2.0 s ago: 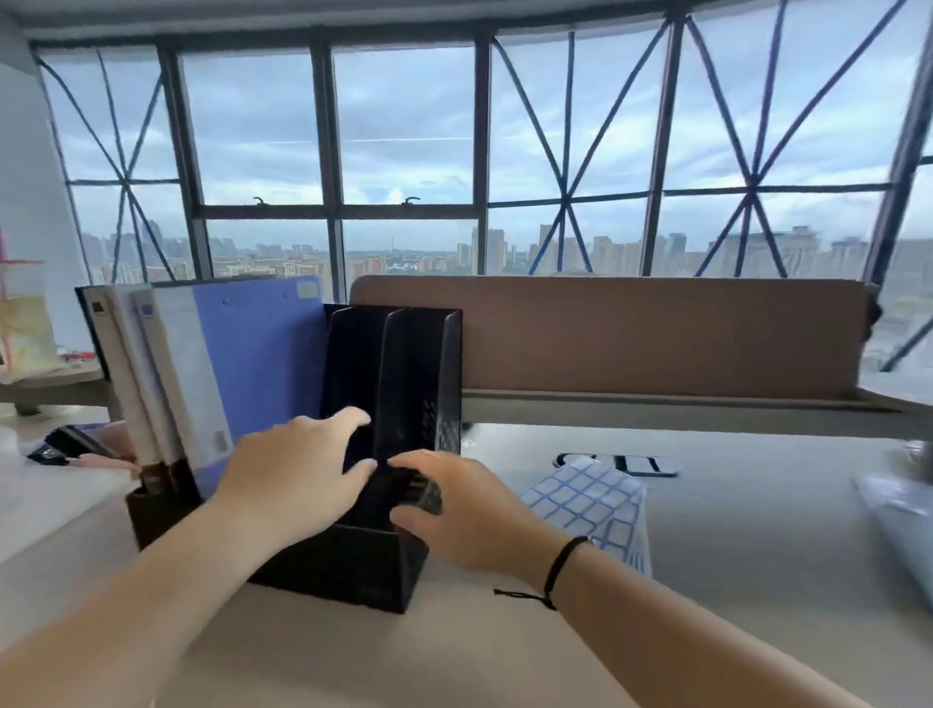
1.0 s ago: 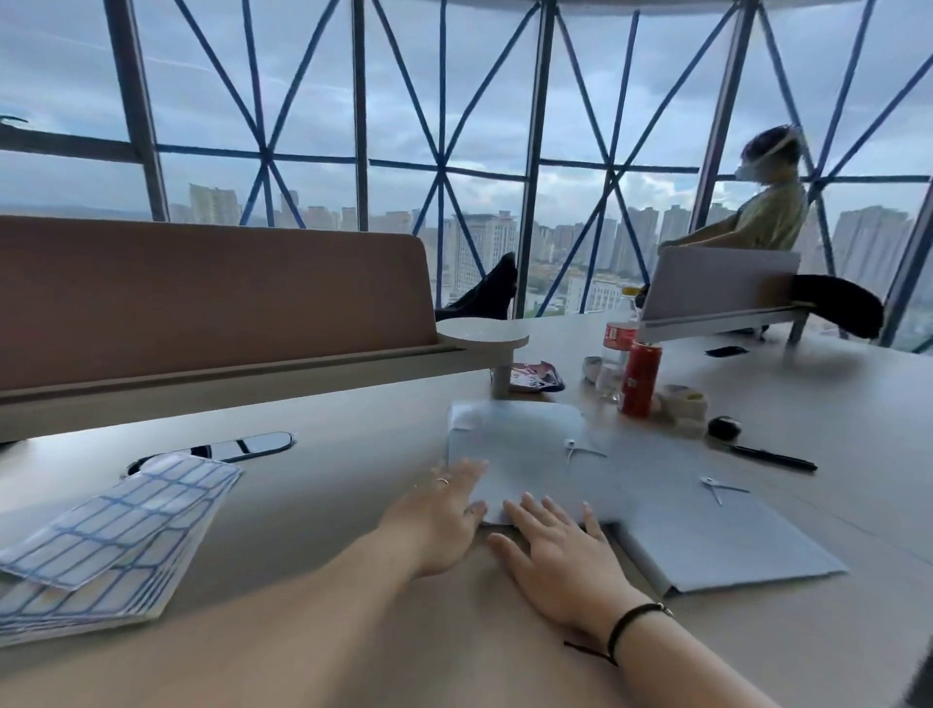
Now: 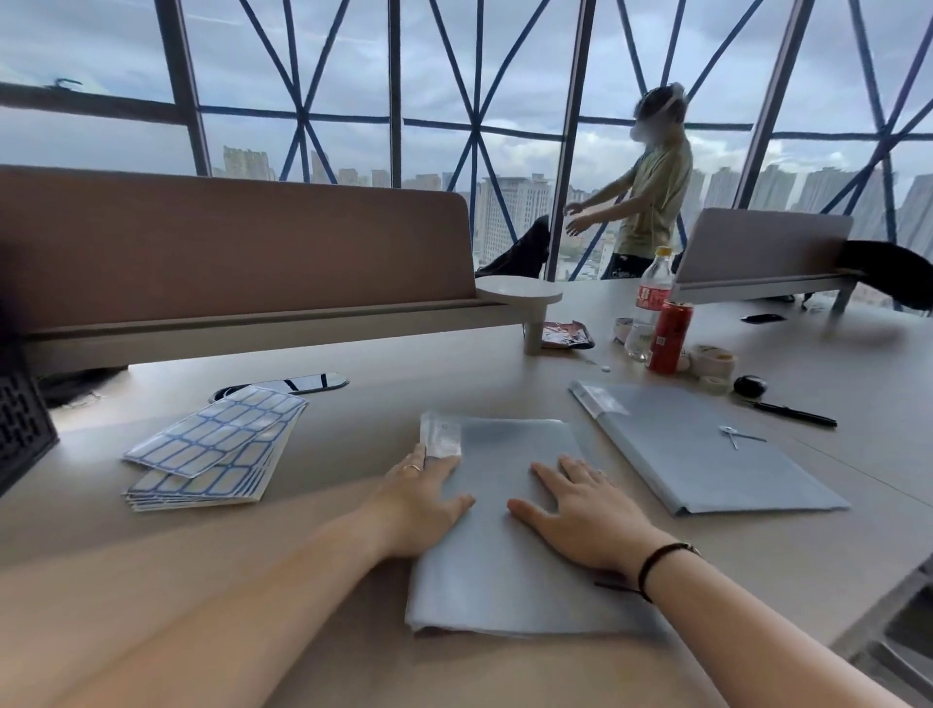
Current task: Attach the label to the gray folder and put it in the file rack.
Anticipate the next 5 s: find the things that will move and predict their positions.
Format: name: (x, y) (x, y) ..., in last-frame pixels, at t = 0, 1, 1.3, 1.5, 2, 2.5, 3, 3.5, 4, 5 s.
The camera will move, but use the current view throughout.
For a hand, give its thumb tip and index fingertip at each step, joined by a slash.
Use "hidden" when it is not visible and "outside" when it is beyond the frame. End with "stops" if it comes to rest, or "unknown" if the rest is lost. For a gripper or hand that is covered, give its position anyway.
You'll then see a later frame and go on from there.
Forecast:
gray translucent folder: (518, 518) outside outside outside outside outside stops
left hand: (472, 493)/(454, 451) outside outside outside outside unknown
right hand: (511, 499)/(536, 457) outside outside outside outside outside outside outside outside outside

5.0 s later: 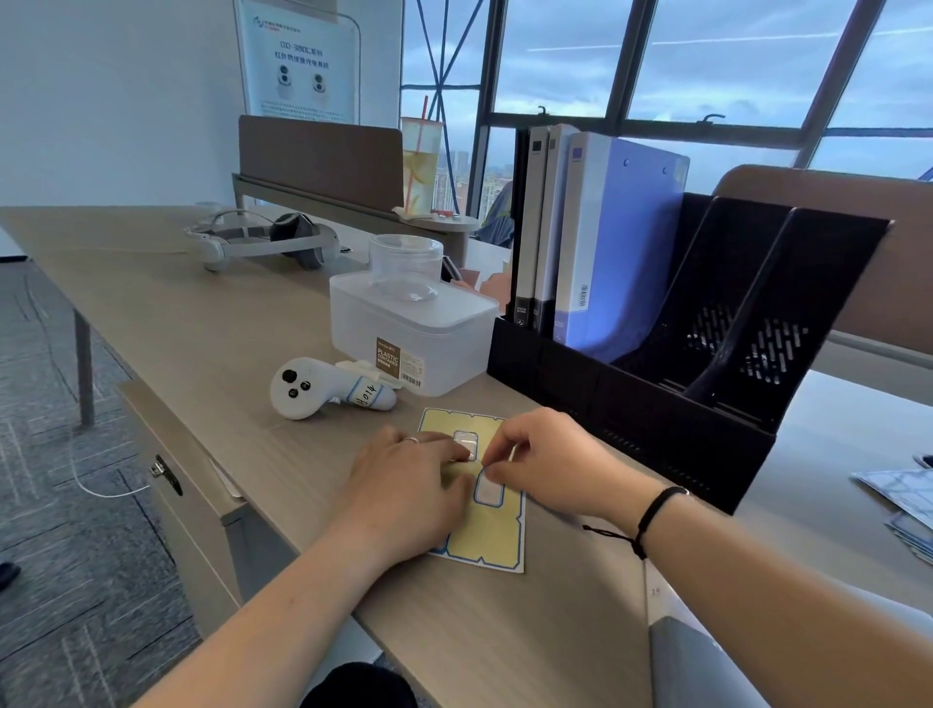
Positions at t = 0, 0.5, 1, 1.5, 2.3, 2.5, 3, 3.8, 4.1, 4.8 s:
gray translucent folder: (722, 674) (722, 674) (722, 674) (722, 674) (722, 674) (722, 674) outside outside outside (748, 696)
yellow label backing sheet: (472, 492) (468, 476) (590, 458) stops
blue-bordered white label: (490, 488) (619, 465) (909, 568) (921, 611) (926, 644) outside outside outside outside outside
left hand: (470, 466)/(470, 442) (470, 462)/(471, 433) (884, 531)/(869, 531) (906, 572)/(911, 575) (899, 598)/(917, 602) (927, 608)/(916, 608) outside/(914, 611) outside/(845, 581) outside/(837, 577) outside/(830, 580)
right hand: (486, 466)/(483, 466) (636, 461)/(638, 459) outside outside outside outside outside outside outside outside

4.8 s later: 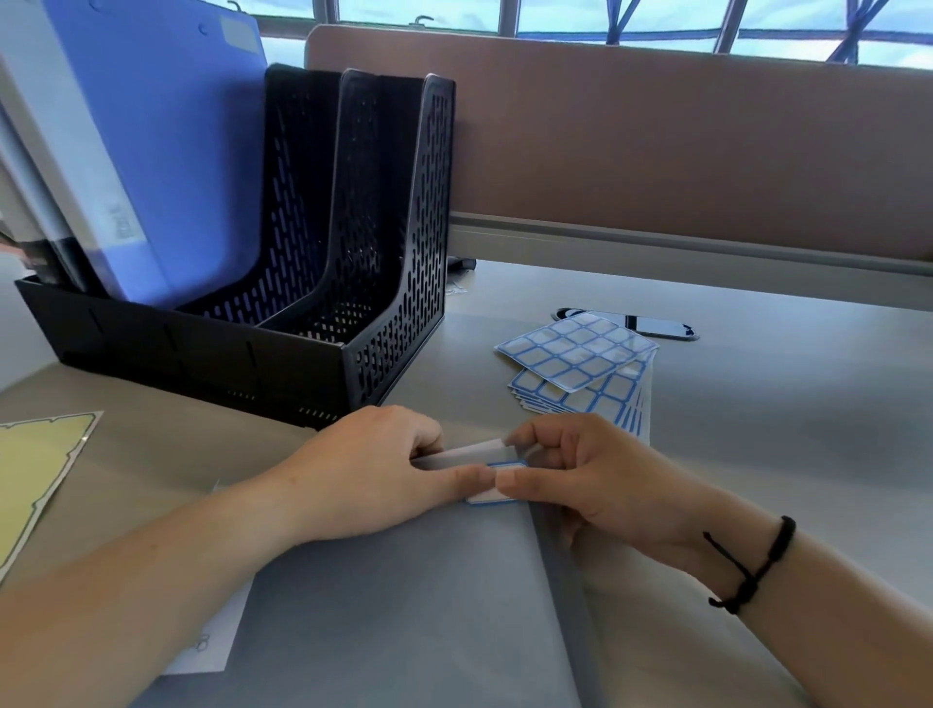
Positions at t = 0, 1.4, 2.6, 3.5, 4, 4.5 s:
gray translucent folder: (394, 613) (394, 617) (401, 617) (455, 484) (245, 290) outside
blue-bordered white label: (496, 486) (495, 490) (497, 486) (597, 231) (408, 9) outside
left hand: (501, 472)/(416, 477) (501, 482)/(417, 483) (495, 467)/(413, 478) (333, 259)/(270, 161) (51, 311)/(77, 272) outside
right hand: (489, 479)/(492, 472) (495, 497)/(490, 475) (501, 484)/(493, 473) (593, 425)/(549, 409) (367, 174)/(382, 177) (5, 134)/(49, 54)

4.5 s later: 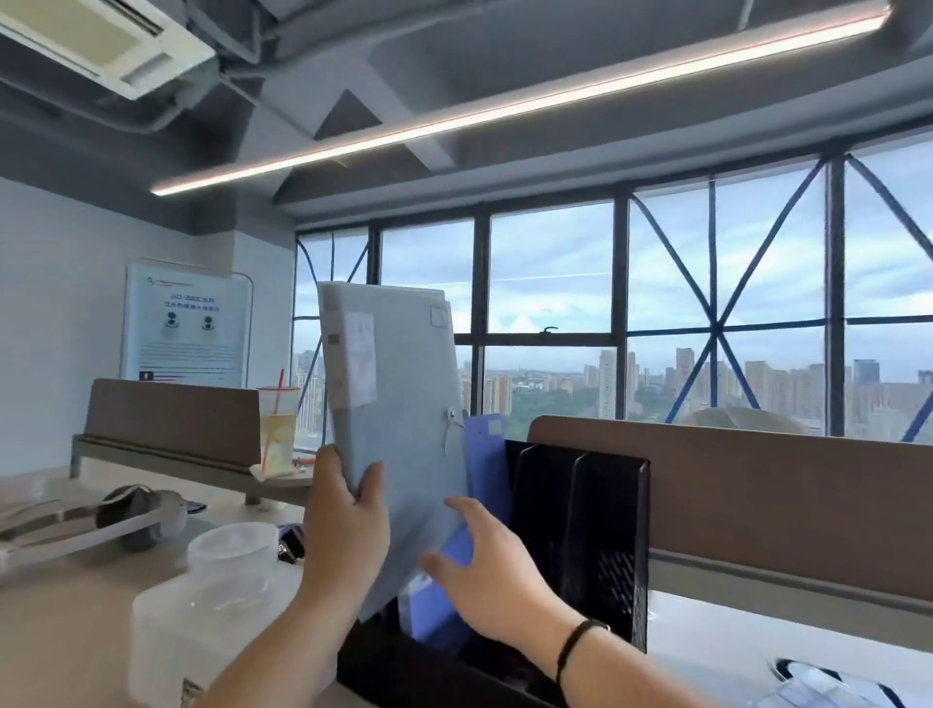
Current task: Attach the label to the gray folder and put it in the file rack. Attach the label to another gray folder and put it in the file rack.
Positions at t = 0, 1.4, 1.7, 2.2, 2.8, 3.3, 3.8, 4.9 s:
gray translucent folder: (401, 438) (445, 520) stops
blue-bordered white label: (440, 317) (500, 443) stops
left hand: (377, 462)/(365, 460) (731, 642)/(725, 551) outside unknown
right hand: (426, 550)/(444, 492) outside outside unknown

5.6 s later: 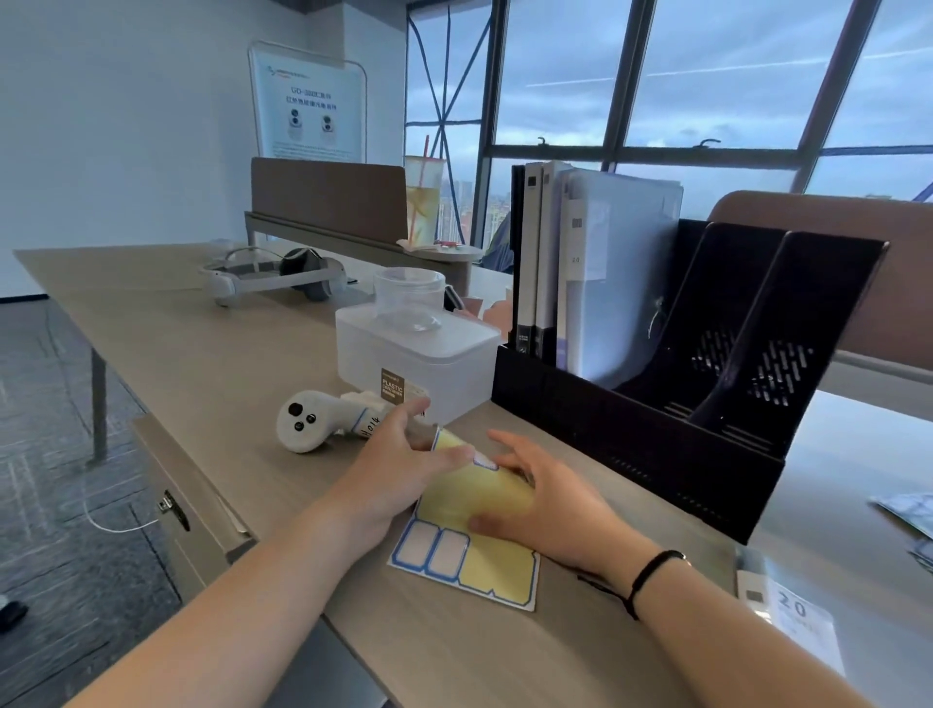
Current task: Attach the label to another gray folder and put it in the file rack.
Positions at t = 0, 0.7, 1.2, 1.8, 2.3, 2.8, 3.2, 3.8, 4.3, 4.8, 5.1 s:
yellow label backing sheet: (469, 523) (482, 553) (468, 565) (472, 565) (490, 519) (487, 510) (487, 510) (487, 510) hidden hidden hidden
blue-bordered white label: (483, 460) (488, 467) (489, 491) (482, 492) (502, 468) (534, 437) (853, 552) outside outside outside outside
left hand: (473, 451)/(437, 396) (477, 480)/(484, 416) (471, 483)/(485, 447) (472, 465)/(480, 448) (461, 468)/(454, 420) (494, 432)/(494, 432) (898, 574)/(843, 519) outside outside outside outside
right hand: (464, 523)/(485, 425) (474, 480)/(482, 436) (482, 473)/(485, 456) (480, 474)/(478, 461) (509, 450)/(508, 448) (553, 417)/(542, 414) outside/(923, 555) outside outside outside outside

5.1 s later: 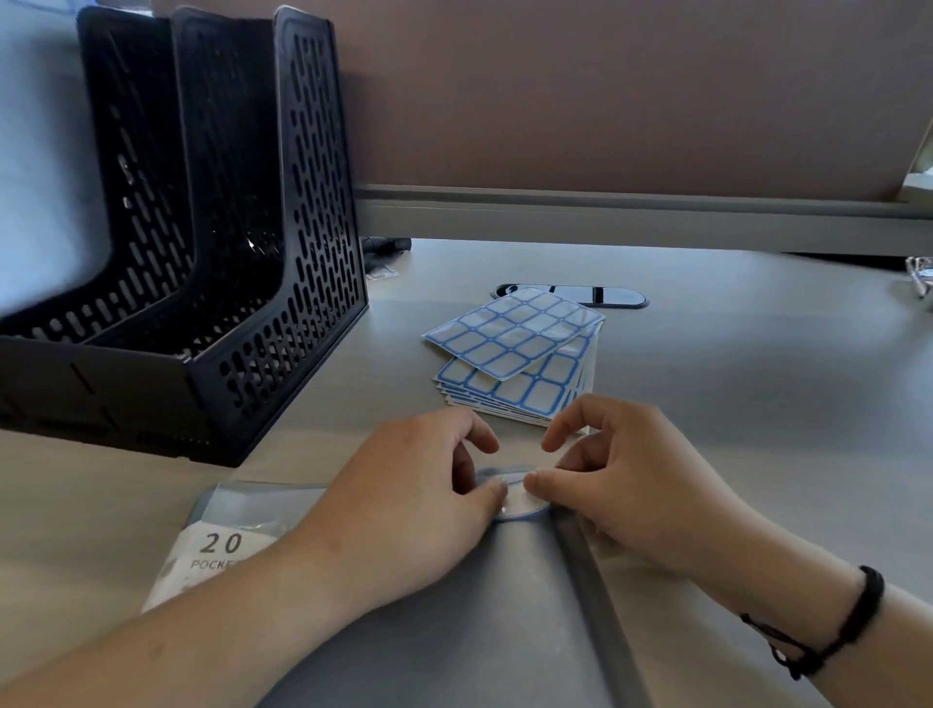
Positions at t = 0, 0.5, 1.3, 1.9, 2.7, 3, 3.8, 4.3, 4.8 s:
gray translucent folder: (437, 635) (437, 635) (437, 635) (405, 624) (398, 617) (399, 621) (410, 620) stops
blue-bordered white label: (519, 496) (522, 493) (524, 495) (529, 511) (538, 490) (534, 499) stops
left hand: (512, 472)/(502, 446) (501, 466)/(491, 450) (506, 477)/(490, 453) (530, 500)/(447, 474) (524, 452)/(444, 484) (543, 511)/(442, 494) (543, 474)/(438, 486) (541, 518)/(436, 490) (556, 492)/(436, 484)
right hand: (523, 477)/(546, 455) (528, 473)/(551, 456) (539, 477)/(562, 460) (532, 454)/(543, 477) (528, 454)/(544, 492) (517, 485)/(539, 497) (532, 548)/(518, 492) (535, 484)/(531, 504) (522, 483)/(529, 502)

